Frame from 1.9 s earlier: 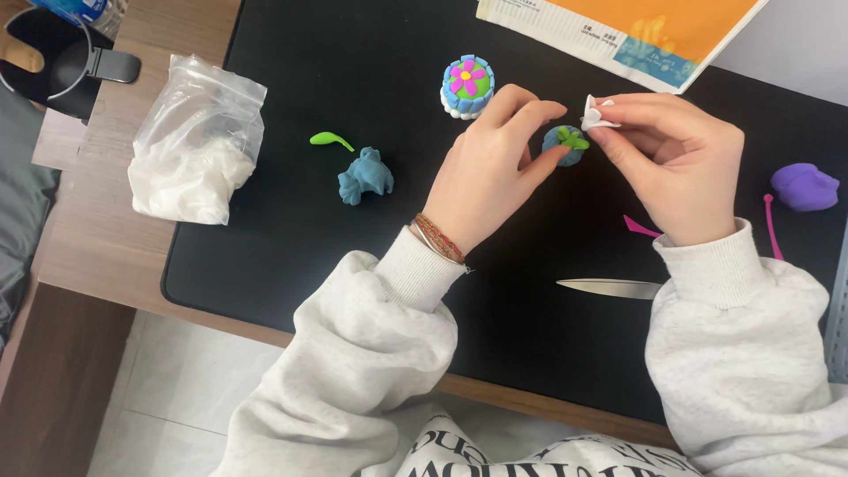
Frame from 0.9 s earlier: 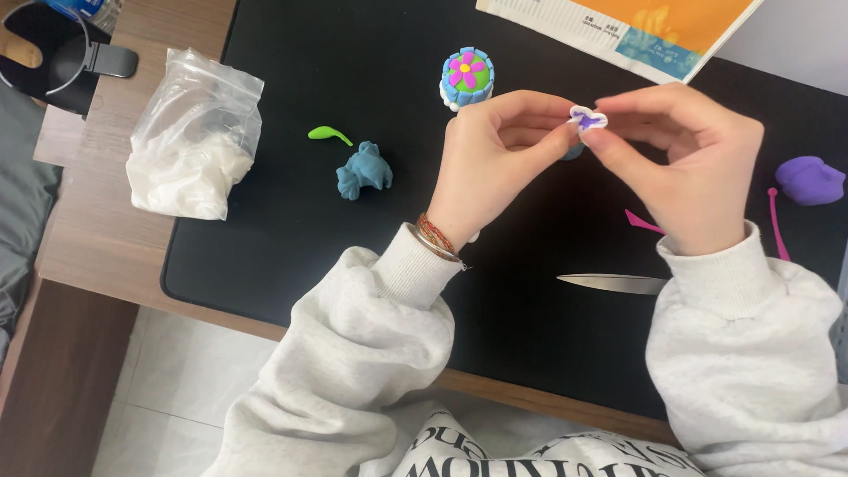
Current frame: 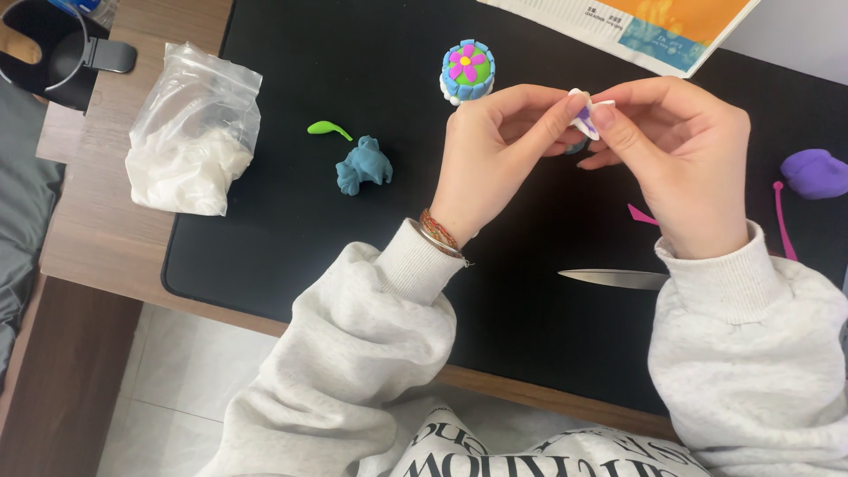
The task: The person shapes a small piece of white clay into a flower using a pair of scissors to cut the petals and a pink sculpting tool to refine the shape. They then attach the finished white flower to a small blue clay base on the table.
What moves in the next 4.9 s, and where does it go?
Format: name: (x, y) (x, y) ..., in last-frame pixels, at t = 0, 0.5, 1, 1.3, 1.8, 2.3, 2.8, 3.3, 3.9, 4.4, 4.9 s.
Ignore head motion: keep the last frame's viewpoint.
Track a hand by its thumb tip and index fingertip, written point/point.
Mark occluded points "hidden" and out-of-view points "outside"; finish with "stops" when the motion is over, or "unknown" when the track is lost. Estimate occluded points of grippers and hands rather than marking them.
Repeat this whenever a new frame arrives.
white and purple clay flower: (588, 115) (594, 110) (596, 120) (613, 102) (588, 111) (585, 112) (593, 112) (594, 110) (590, 115) (593, 113) (596, 104)
left hand: (578, 106)/(585, 108) (585, 107)/(591, 113) (593, 129)/(587, 100) (578, 118)/(570, 101) (560, 141)/(560, 109) (556, 138)/(573, 93) (562, 134)/(576, 102) (566, 139)/(571, 94) (570, 123)/(585, 67) stops
right hand: (593, 110)/(593, 102) (577, 133)/(590, 103) (604, 107)/(598, 100) (618, 87)/(613, 99) (595, 93)/(593, 104) (590, 94)/(596, 111) (599, 87)/(600, 103) stops

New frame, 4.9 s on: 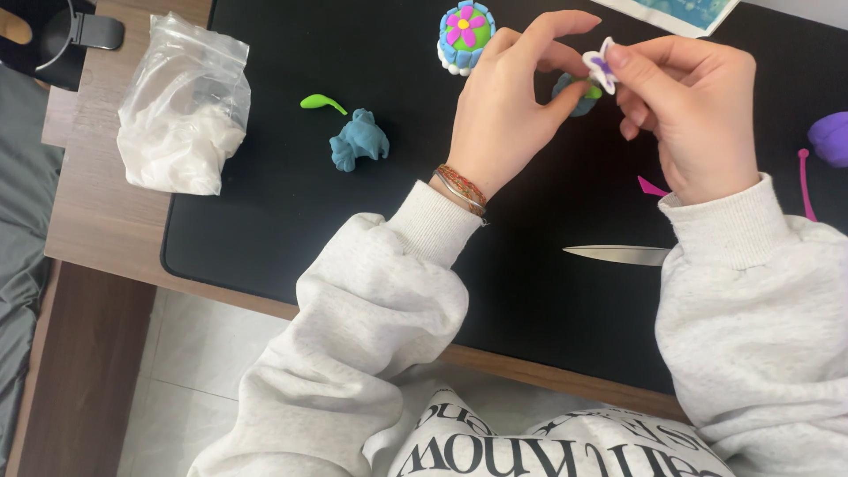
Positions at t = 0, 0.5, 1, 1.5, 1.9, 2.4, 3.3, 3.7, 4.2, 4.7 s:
white and purple clay flower: (603, 65) (618, 54) (620, 58) (619, 84) (620, 82) (609, 73) (627, 88) (630, 93) (631, 94) (633, 105)
red-handled scissors: (645, 256) (645, 256) (645, 256) (645, 256) (698, 260) (705, 267) (724, 233) (722, 236) (723, 237) (739, 239)
small blue clay base with green leaves: (575, 94) (574, 94) (575, 92) (588, 88) (603, 83) stops
left hand: (577, 85)/(591, 29) (574, 89)/(590, 29) (592, 74)/(601, 31) (626, 75)/(641, 60) (635, 99)/(649, 69) (615, 91)/(613, 62) (607, 113)/(628, 71) (609, 118)/(635, 79) (611, 119)/(635, 79) (608, 109)/(637, 77)
right hand: (606, 49)/(605, 66) (625, 36)/(619, 61) (630, 37)/(625, 54) (697, 86)/(669, 77) (755, 274)/(732, 244) (760, 315)/(743, 255) (737, 306)/(723, 237) (736, 296)/(718, 238) (727, 313)/(722, 235) (777, 320)/(738, 245)

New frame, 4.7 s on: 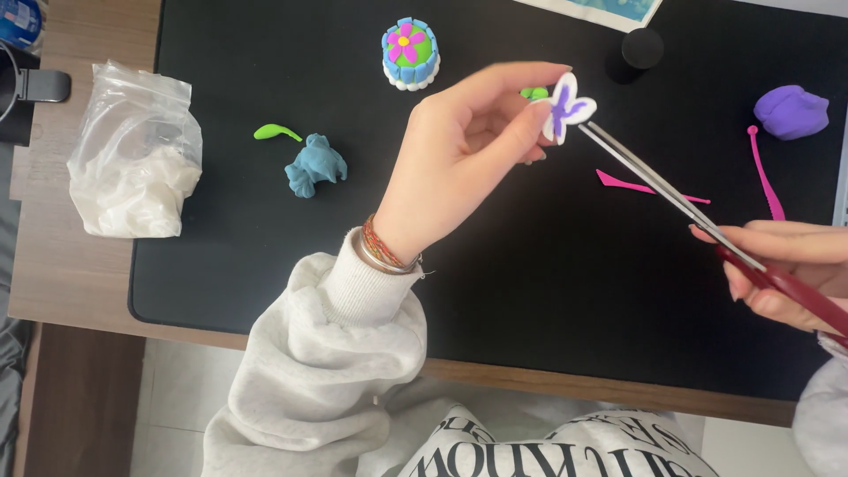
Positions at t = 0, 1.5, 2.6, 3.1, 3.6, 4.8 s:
white and purple clay flower: (566, 109) (566, 144) (549, 128) (549, 124) (552, 122) (555, 136)
red-handled scissors: (702, 223) (691, 239) (698, 237) (684, 235) stops
left hand: (543, 115)/(566, 81) (553, 131)/(571, 130) (535, 123)/(559, 105) (538, 125)/(550, 84) (544, 128)/(549, 84) (553, 132)/(537, 57)
right hand: (750, 300)/(705, 228) (729, 310)/(697, 240) (731, 310)/(694, 236) (720, 308)/(680, 239) (698, 301)/(675, 231) (712, 301)/(675, 241)

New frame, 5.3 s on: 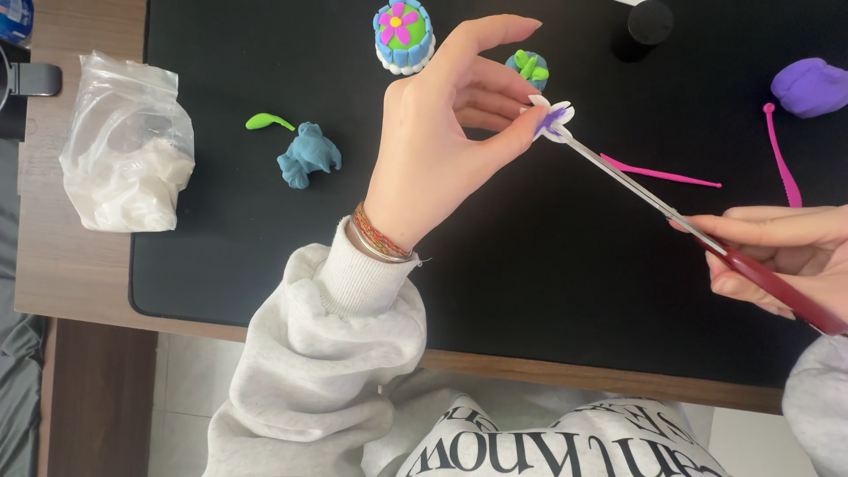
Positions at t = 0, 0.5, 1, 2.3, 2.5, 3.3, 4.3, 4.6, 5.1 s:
white and purple clay flower: (551, 119) (543, 119) (567, 113) (593, 122) (592, 118) (595, 126) (596, 137) (599, 142) (604, 151)
red-handled scissors: (685, 224) (680, 236) (639, 244) (648, 243) stops
left hand: (555, 114)/(533, 39) (536, 108)/(533, 65) (552, 97)/(540, 55) (604, 156)/(590, 115) (603, 152)/(588, 108) (601, 126)/(596, 118) (613, 132)/(601, 130) (613, 136)/(603, 137) (618, 145)/(613, 147)
right hand: (712, 286)/(679, 220) (701, 300)/(679, 228) (677, 284)/(666, 216) (621, 120)/(630, 111) (623, 123)/(628, 111) (606, 138)/(614, 124) (615, 141)/(620, 130) (611, 152)/(628, 131) (611, 160)/(634, 149)

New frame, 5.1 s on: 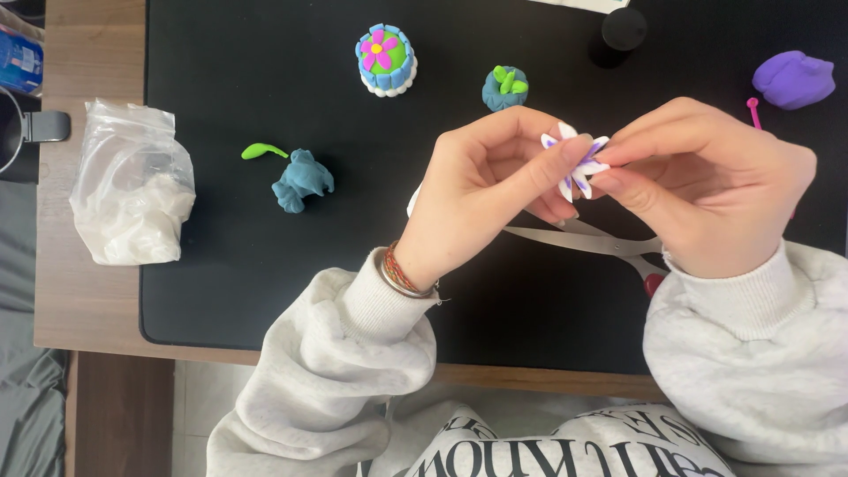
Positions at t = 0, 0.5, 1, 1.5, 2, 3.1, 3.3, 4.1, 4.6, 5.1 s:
white and purple clay flower: (574, 160) (581, 157) (582, 161) (597, 173) (593, 186) (596, 169) (594, 170) (585, 171) (575, 168) (585, 177)
left hand: (581, 156)/(580, 157) (580, 157)/(578, 149) (586, 160)/(582, 155) (589, 170)/(594, 163) (584, 171)/(591, 172) (583, 175)/(600, 125) (583, 177)/(585, 121) (584, 167)/(583, 153) (579, 163)/(576, 152) (593, 172)/(589, 162)
right hand: (585, 167)/(606, 156) (619, 154)/(623, 139) (607, 160)/(621, 145) (636, 145)/(602, 125) (627, 173)/(617, 157) (641, 155)/(618, 135) (621, 161)/(610, 140) (618, 139)/(606, 139) (604, 154)/(601, 140) (612, 169)/(606, 159)

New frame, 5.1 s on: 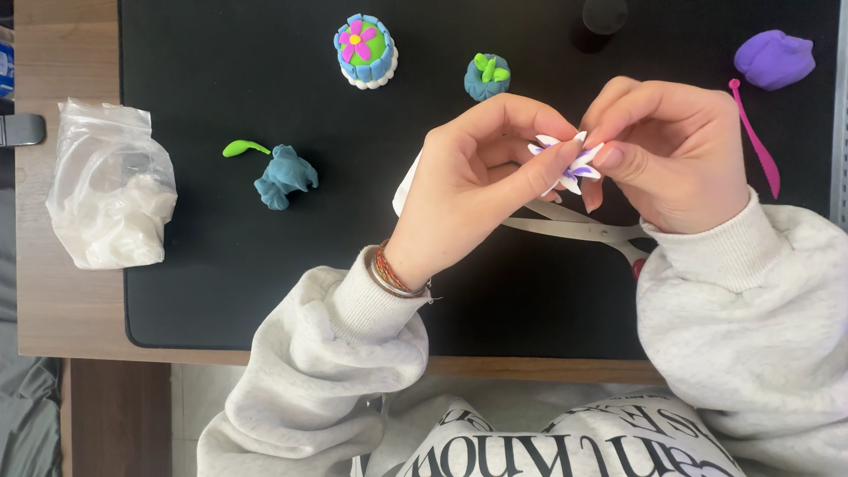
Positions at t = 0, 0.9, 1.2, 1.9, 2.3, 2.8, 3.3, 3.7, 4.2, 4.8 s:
white and purple clay flower: (567, 162) (568, 146) (573, 153) (575, 153) (573, 156) (566, 151) (568, 163) (577, 158) (566, 144) (568, 149)
left hand: (573, 155)/(569, 145) (566, 153)/(565, 104) (571, 163)/(567, 109) (571, 162)/(571, 118) (572, 166)/(560, 110) (566, 151)/(554, 105) (573, 163)/(564, 117) (569, 158)/(569, 113) (562, 156)/(563, 116) (566, 160)/(555, 99)
right hand: (595, 153)/(589, 144) (608, 139)/(597, 125) (600, 144)/(585, 129) (596, 149)/(588, 137) (607, 128)/(574, 110) (593, 139)/(598, 119) (586, 160)/(589, 143) (597, 153)/(599, 141) (621, 149)/(594, 132) (589, 147)/(599, 129)

